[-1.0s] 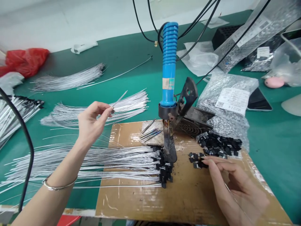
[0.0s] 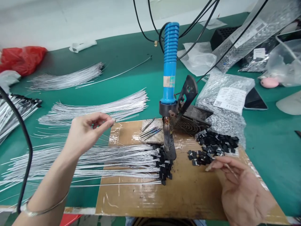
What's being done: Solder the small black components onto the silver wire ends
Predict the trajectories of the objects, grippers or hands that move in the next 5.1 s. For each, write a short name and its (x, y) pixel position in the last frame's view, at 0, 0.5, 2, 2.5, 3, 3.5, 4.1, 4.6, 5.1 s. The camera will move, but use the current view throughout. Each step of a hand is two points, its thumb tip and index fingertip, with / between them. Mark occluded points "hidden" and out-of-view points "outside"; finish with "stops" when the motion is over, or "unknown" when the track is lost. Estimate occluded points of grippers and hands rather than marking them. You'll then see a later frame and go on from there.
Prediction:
thin solder wire: (232, 172) (186, 189) (200, 191) (200, 188) (201, 188) (201, 187) (198, 187) (199, 186) (200, 184)
pair of silver wires: (80, 131) (92, 152) (104, 172) stops
left hand: (113, 123)/(111, 126) (131, 167)/(128, 176) (162, 169)/(159, 178) (164, 169)/(162, 179) (165, 169)/(163, 181) (163, 168)/(164, 178) (161, 166)/(161, 174) unknown
right hand: (243, 167)/(221, 162) (167, 181)/(170, 190) (170, 170)/(164, 168) (169, 171)/(166, 176) (171, 170)/(167, 176) (171, 167)/(167, 172) (168, 169)/(165, 170) (170, 169)/(167, 175) (170, 170)/(169, 178)

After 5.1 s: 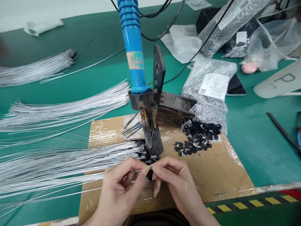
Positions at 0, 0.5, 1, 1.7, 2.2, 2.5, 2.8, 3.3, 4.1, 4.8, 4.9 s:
thin solder wire: (184, 178) (182, 180) (182, 180) (183, 181) (202, 184) (205, 180) (199, 179) (190, 180) (192, 186) (180, 174) (178, 174)
pair of silver wires: (75, 184) (75, 184) (76, 184) (77, 184) (75, 185) (75, 185) (76, 184) (81, 182) (83, 180) (81, 181) (81, 182)
small black component: hidden hidden hidden (181, 153) (182, 152) (180, 154) (174, 162) (155, 162) (155, 165) (153, 160) (152, 159)
right hand: (154, 168)/(153, 176) (155, 166)/(151, 170) (156, 166)/(152, 172) (175, 162)/(159, 162) (184, 154)/(183, 153) (184, 159)/(182, 155) (177, 162)/(172, 158) (160, 165)/(155, 162) (158, 166)/(152, 163) (175, 165)/(170, 146) (175, 166)/(171, 171)

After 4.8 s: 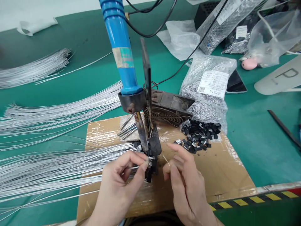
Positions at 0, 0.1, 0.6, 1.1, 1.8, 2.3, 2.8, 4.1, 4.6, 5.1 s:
thin solder wire: (178, 177) (176, 176) (173, 185) (174, 183) (175, 183) (174, 184) (172, 184) stops
small black component: (150, 163) (149, 161) (147, 156) stops
left hand: (146, 163)/(147, 171) (144, 161)/(145, 169) (143, 157)/(143, 163) stops
right hand: (173, 167)/(167, 147) (173, 168)/(169, 173) (160, 171)/(165, 180) (159, 167)/(164, 177) (159, 167)/(164, 178) (158, 166)/(163, 178) (158, 168)/(161, 178) (157, 167)/(160, 176) stops

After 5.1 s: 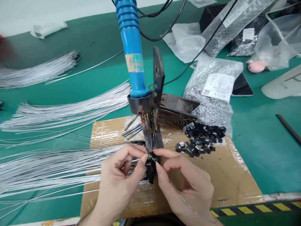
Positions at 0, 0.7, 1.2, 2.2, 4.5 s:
thin solder wire: (175, 188) (174, 188) (175, 189) (174, 189) (214, 161)
left hand: (145, 156)/(146, 162) (147, 157)/(147, 163) (147, 156)/(146, 163) (147, 157)/(147, 164) (86, 123)/(87, 119)
right hand: (161, 168)/(163, 177) (161, 167)/(162, 175) (161, 166)/(161, 174) (160, 165)/(160, 172) (217, 153)/(200, 152)

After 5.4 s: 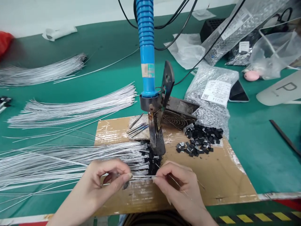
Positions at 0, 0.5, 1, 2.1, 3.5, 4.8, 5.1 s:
thin solder wire: (176, 182) (179, 185) (185, 175) (186, 179) stops
pair of silver wires: (85, 165) (86, 162) (86, 176) (88, 176) stops
left hand: (131, 171)/(129, 185) (151, 179)/(154, 182) (152, 167)/(148, 179) (155, 168)/(152, 180) (154, 165)/(152, 176) (151, 165)/(151, 175) (151, 166)/(151, 176)
right hand: (152, 177)/(158, 188) (158, 177)/(158, 186) (180, 158)/(164, 166) (158, 169)/(155, 177) (160, 165)/(157, 172) (157, 166)/(154, 171) (158, 167)/(155, 175)

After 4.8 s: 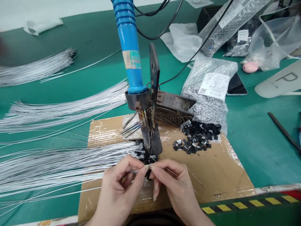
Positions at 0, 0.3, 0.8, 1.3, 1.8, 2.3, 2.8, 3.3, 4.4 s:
thin solder wire: (181, 180) (183, 178) (181, 180) (180, 182) (195, 179) (198, 187) (194, 183) (185, 184) (176, 184)
small black component: (175, 148) (175, 148) (175, 148) (175, 148) (176, 148) (178, 152) (165, 163) (152, 165) (150, 155)
left hand: (146, 166)/(146, 177) (146, 168)/(146, 178) (145, 168)/(146, 175) (145, 166)/(146, 172) (144, 165)/(146, 170) (144, 165)/(145, 170) (145, 166)/(147, 172) (151, 169)/(150, 176) (146, 157)/(147, 163)
right hand: (153, 168)/(150, 173) (154, 169)/(151, 176) (156, 168)/(151, 172) (160, 165)/(150, 168) (177, 151)/(177, 148) (181, 154)/(179, 154) (168, 162)/(163, 162) (155, 164)/(152, 168) (166, 165)/(168, 177)

